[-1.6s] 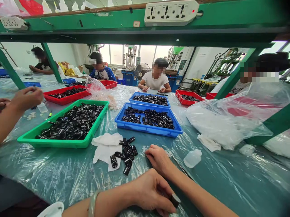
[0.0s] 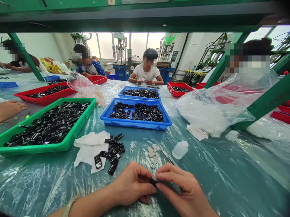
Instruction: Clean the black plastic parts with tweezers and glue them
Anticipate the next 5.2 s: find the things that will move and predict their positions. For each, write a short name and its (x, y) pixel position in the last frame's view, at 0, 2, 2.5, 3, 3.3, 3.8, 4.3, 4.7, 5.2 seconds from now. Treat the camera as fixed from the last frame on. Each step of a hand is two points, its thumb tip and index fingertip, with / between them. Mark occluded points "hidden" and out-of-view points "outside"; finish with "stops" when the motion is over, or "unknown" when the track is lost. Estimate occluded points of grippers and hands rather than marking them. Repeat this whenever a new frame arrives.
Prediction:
black plastic part: hidden hidden hidden (133, 148) (149, 176) (149, 177) (149, 178) (152, 173) (151, 170)
metal tweezers: (170, 160) (170, 160) (170, 160) (170, 160) (170, 160) (170, 160) (170, 160) (170, 160) (171, 170)
left hand: (160, 187)/(157, 190) (117, 139)/(116, 140) (125, 146)/(123, 146) (132, 149)/(133, 149) (151, 176)/(148, 168) (156, 164)/(148, 163) (157, 165)/(149, 166) (159, 171)/(152, 178) (160, 179)/(155, 173)
right hand: (162, 180)/(153, 181) (153, 181)/(152, 166) (155, 178)/(149, 172) (156, 175)/(149, 166) (153, 176)/(146, 171) (152, 182)/(144, 183) (149, 186)/(146, 189) (150, 184)/(151, 191) (177, 171)/(175, 178)

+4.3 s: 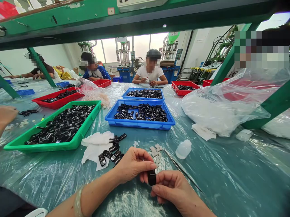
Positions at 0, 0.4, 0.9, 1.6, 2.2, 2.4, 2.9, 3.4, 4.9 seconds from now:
black plastic part: (152, 177) (154, 172) (154, 169) (155, 179) (157, 183) (157, 183) (157, 183) (157, 181) (158, 186)
metal tweezers: (180, 168) (180, 168) (174, 169) (187, 164) (199, 177) (198, 179) (196, 194) (206, 196) (186, 159)
left hand: (158, 164)/(152, 165) (161, 169)/(155, 176) (161, 177)/(158, 172) (161, 189)/(162, 178) (163, 197)/(163, 192) (163, 197)/(164, 191) (162, 196)/(160, 196) (163, 194)/(160, 198) (166, 210)/(163, 193)
right hand: (151, 183)/(149, 188) (152, 181)/(154, 190) (182, 172)/(180, 179) (178, 169)/(173, 162) (180, 179)/(167, 172) (179, 181)/(168, 174) (178, 190)/(169, 180) (178, 188)/(175, 177) (175, 162)/(174, 162)

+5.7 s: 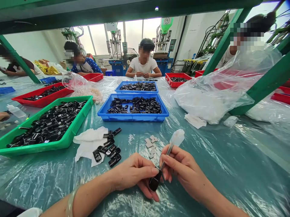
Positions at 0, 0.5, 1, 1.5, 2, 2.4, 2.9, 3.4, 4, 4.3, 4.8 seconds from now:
metal tweezers: (167, 156) (166, 156) (166, 155) (168, 152) (171, 149) (170, 150) (170, 149) (173, 148) (170, 151) (170, 150) (180, 146)
right hand: (163, 152)/(159, 157) (164, 152)/(158, 157) (162, 152)/(158, 158) (162, 153)/(160, 156) (163, 151)/(161, 157) (160, 153)/(159, 157) (160, 153)/(159, 157) (166, 150)/(164, 154) (165, 152)/(161, 157) (165, 152)/(161, 157) (174, 145)/(172, 150)

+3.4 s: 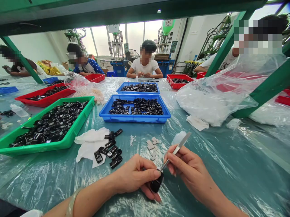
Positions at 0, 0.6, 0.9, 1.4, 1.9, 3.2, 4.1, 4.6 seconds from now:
black plastic part: (157, 182) (157, 182) (157, 182) (156, 184) (159, 181) (158, 177) (157, 176) (156, 171)
metal tweezers: (176, 151) (173, 153) (173, 152) (182, 148) (170, 161) (173, 163) stops
left hand: (162, 172)/(161, 183) (161, 171)/(159, 185) (161, 170)/(159, 184) (162, 173)/(160, 187) (165, 195)/(166, 185) (164, 187)/(163, 183) (163, 184)/(155, 187) (163, 181)/(157, 182)
right hand: (168, 152)/(166, 156) (167, 155)/(163, 159) (168, 155)/(163, 159) (177, 148)/(174, 152) (172, 162)/(177, 168) (171, 174)/(159, 172) (168, 178)/(161, 175) (182, 154)/(190, 139)

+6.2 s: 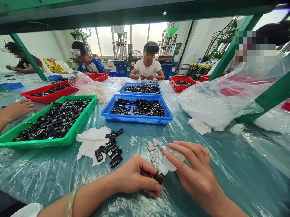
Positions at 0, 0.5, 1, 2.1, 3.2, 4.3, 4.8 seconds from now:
right hand: (180, 158)/(163, 153) (180, 158)/(164, 154) (181, 159)/(166, 156) (181, 158)/(165, 156) (181, 160)/(167, 158) (180, 162)/(166, 157) (178, 158)/(165, 155)

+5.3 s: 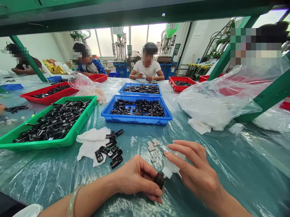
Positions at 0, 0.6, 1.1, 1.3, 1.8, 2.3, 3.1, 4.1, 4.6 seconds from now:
black plastic part: (159, 180) (160, 181) (160, 180) (160, 180) (160, 180) (160, 180) (160, 180) (160, 180) (148, 153)
small translucent glue bottle: (173, 163) (172, 161) (172, 161) (171, 161) (171, 162) (172, 161) (171, 161) (173, 163) (178, 144)
left hand: (164, 192)/(163, 193) (164, 193)/(164, 193) (163, 194)/(163, 192) (164, 193)/(163, 192) (164, 194)/(162, 192) (164, 193)/(162, 192) (164, 195)/(163, 193) (166, 194)/(163, 193) (155, 162)/(154, 160)
right hand: (182, 158)/(167, 155) (182, 158)/(165, 155) (181, 156)/(165, 153) (181, 158)/(164, 154) (182, 157)/(165, 153) (181, 157)/(166, 153) (181, 156)/(164, 153) (180, 157)/(166, 156) (171, 149)/(174, 139)

